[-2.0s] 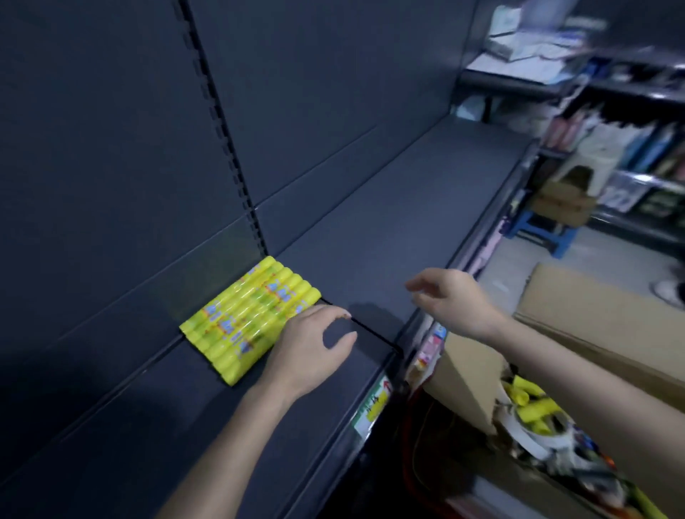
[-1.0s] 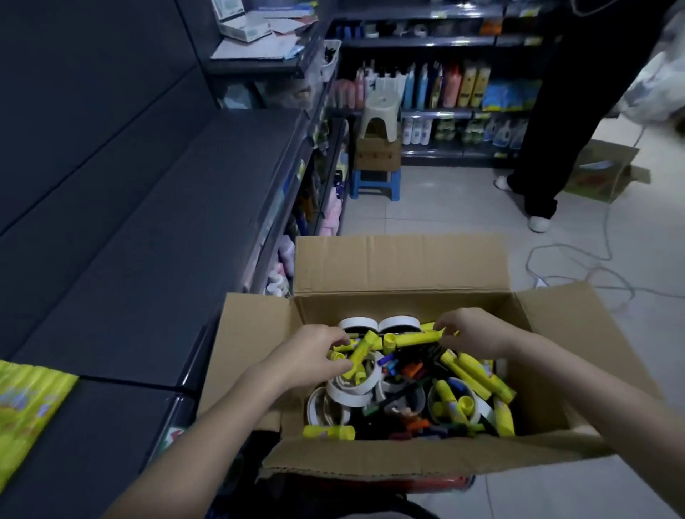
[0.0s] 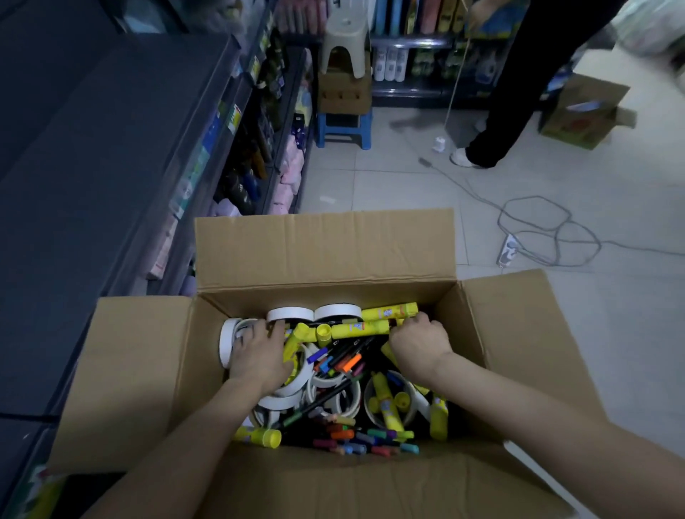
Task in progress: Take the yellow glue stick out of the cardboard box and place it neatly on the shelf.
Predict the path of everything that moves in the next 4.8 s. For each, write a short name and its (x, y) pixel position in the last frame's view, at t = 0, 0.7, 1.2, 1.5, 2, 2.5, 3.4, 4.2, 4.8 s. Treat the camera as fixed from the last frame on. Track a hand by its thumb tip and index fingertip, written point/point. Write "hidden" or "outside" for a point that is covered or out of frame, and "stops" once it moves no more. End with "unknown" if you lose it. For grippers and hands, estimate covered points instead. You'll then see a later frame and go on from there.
bunch of three yellow glue sticks: (294, 346) (292, 344) (297, 344) (298, 341) (297, 344) (295, 335) (274, 345) (13, 368) outside
bunch of three yellow glue sticks: (398, 355) (389, 346) (369, 339) (359, 344) (369, 349) (373, 341) (367, 339) (142, 330) outside
left hand: (295, 357)/(279, 320) (275, 356)/(278, 327) (277, 353)/(284, 329) (272, 346)/(280, 337) (276, 354)/(271, 339) (283, 349)/(271, 339) (264, 382)/(262, 362) outside outside
right hand: (405, 345)/(402, 333) (391, 361)/(388, 354) (359, 354)/(359, 310) (359, 363)/(359, 332) (354, 336)/(357, 335) (356, 333)/(356, 331) (350, 332)/(353, 330) (105, 323)/(112, 322) outside

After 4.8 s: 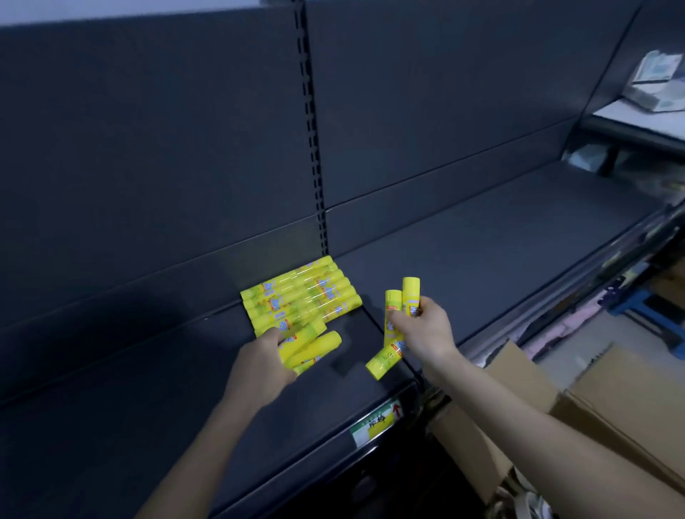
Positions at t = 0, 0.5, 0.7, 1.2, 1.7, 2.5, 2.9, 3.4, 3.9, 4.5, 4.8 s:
bunch of three yellow glue sticks: (307, 346) (294, 357) (300, 365) (299, 364) (299, 363) (301, 358) (304, 359) (296, 360) (303, 352) (293, 359) (293, 359)
bunch of three yellow glue sticks: (396, 326) (357, 323) (354, 325) (345, 342) (345, 339) (356, 329) (344, 331) (339, 332) (342, 332) stops
left hand: (294, 373)/(285, 346) (271, 373)/(269, 359) (305, 388)/(277, 362) (308, 384)/(273, 345) (311, 380)/(269, 336) (316, 380)/(262, 325) (320, 382)/(264, 331) (315, 376)/(297, 343) (322, 364)/(272, 324) (347, 356)/(327, 319) (449, 395)/(445, 361)
right hand: (390, 311)/(399, 316) (350, 309)/(358, 304) (348, 311)/(354, 307) (347, 327)/(338, 308) (344, 384)/(339, 321) (373, 347)/(371, 301) (352, 348)/(348, 316) (335, 342)/(349, 309) (338, 330)/(341, 311) (382, 324)/(383, 303) (485, 374)/(474, 365)

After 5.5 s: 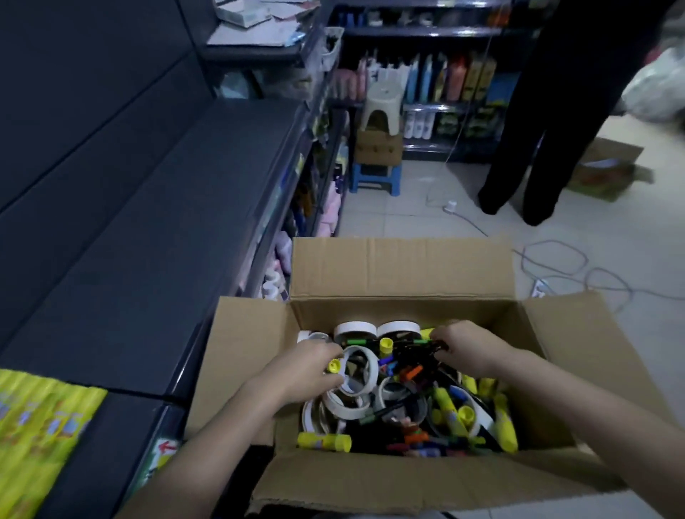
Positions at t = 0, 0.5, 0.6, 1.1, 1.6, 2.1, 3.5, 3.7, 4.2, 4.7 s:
pair of yellow glue sticks: (324, 441) (324, 441) (324, 441) (324, 441) (335, 425) (339, 435) (326, 400) (312, 388) (113, 382) (56, 512)
pair of yellow glue sticks: (455, 407) (455, 407) (455, 407) (458, 418) (460, 419) (473, 384) (452, 373) (414, 342) (245, 338) (115, 409)
left hand: (341, 374)/(337, 359) (326, 366)/(335, 363) (322, 366)/(334, 363) (332, 338)/(339, 328) (360, 420)/(346, 391) (334, 436)/(329, 436) (351, 410)/(354, 399) (342, 393)/(341, 377) (157, 386)/(139, 384) outside
right hand: (436, 352)/(441, 350) (460, 349)/(445, 334) (457, 351)/(445, 348) (450, 407)/(439, 406) (458, 412)/(434, 409) (481, 375)/(464, 377) (451, 385)/(452, 388) (408, 357)/(404, 351) (229, 362)/(216, 346) (123, 411)/(103, 417)

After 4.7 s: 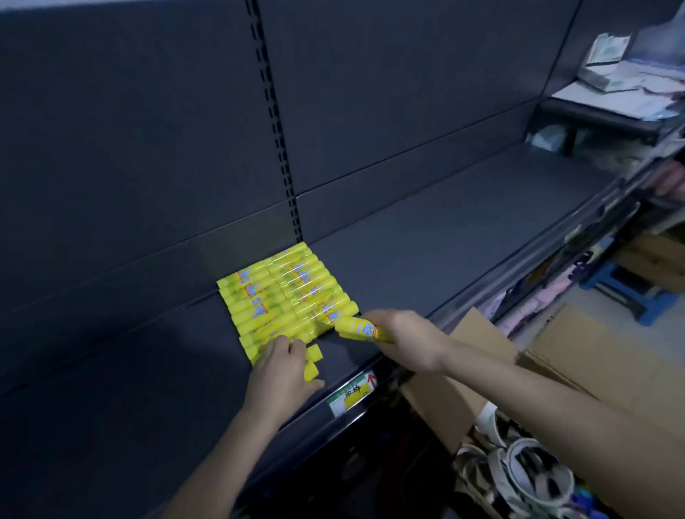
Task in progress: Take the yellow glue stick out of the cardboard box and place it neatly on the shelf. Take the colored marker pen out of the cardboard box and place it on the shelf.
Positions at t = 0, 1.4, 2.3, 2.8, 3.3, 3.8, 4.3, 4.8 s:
pair of yellow glue sticks: (308, 362) (298, 361) (283, 372) stops
pair of yellow glue sticks: (362, 329) (343, 334) stops
large bunch of colored marker pens: outside outside outside outside outside outside outside (603, 499)
left hand: (319, 407)/(297, 376) (318, 372)/(284, 327) (538, 432)/(539, 418) (566, 478)/(559, 457) (574, 517)/(571, 500) outside/(642, 518) outside/(614, 516) (587, 499)/(572, 486)
right hand: (382, 337)/(366, 330) (361, 339)/(359, 303) (634, 518)/outside outside outside outside outside outside

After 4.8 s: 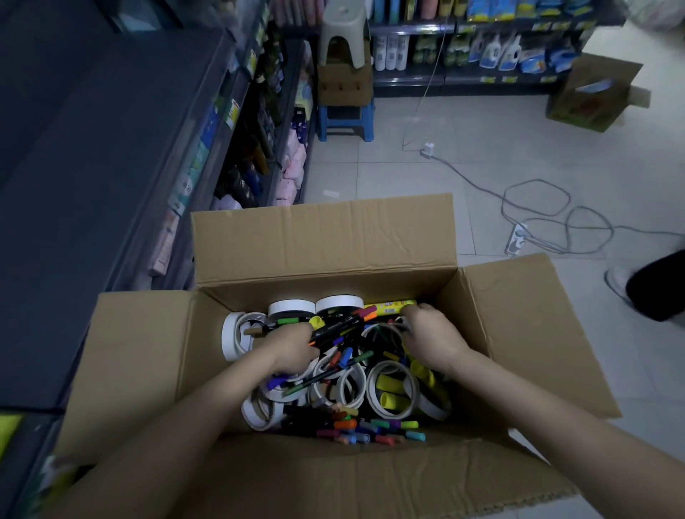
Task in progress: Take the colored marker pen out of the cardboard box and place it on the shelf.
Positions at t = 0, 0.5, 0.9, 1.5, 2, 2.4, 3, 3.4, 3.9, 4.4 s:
large bunch of colored marker pens: (332, 331) (294, 324) (279, 317) (245, 303) (108, 308) outside outside outside outside outside
small bunch of colored marker pens: (385, 334) (344, 331) (345, 326) (311, 291) (202, 274) outside outside outside outside outside
left hand: (317, 346)/(308, 345) (282, 354)/(283, 358) (271, 350)/(261, 362) (225, 338)/(222, 354) (22, 400)/(7, 429) outside outside outside outside outside
right hand: (410, 328)/(407, 318) (368, 349)/(339, 325) (357, 343)/(349, 336) (308, 313)/(320, 315) (163, 312)/(188, 339) outside outside outside outside outside

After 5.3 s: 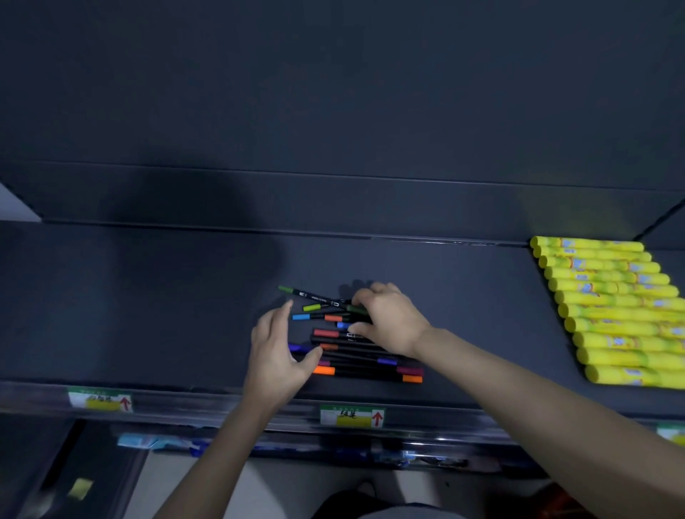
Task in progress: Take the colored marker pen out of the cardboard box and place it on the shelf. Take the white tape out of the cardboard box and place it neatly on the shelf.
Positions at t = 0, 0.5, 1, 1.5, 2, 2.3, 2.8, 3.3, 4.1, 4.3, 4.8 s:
large bunch of colored marker pens: (359, 356) (366, 355) (342, 329) (342, 329) hidden hidden hidden hidden hidden hidden hidden
left hand: (317, 345)/(289, 298) (347, 333)/(344, 304) (483, 354)/(488, 341) outside outside outside outside outside outside outside outside
right hand: (348, 323)/(354, 299) (398, 310)/(398, 297) (553, 362)/(548, 358) outside outside outside outside outside outside outside outside

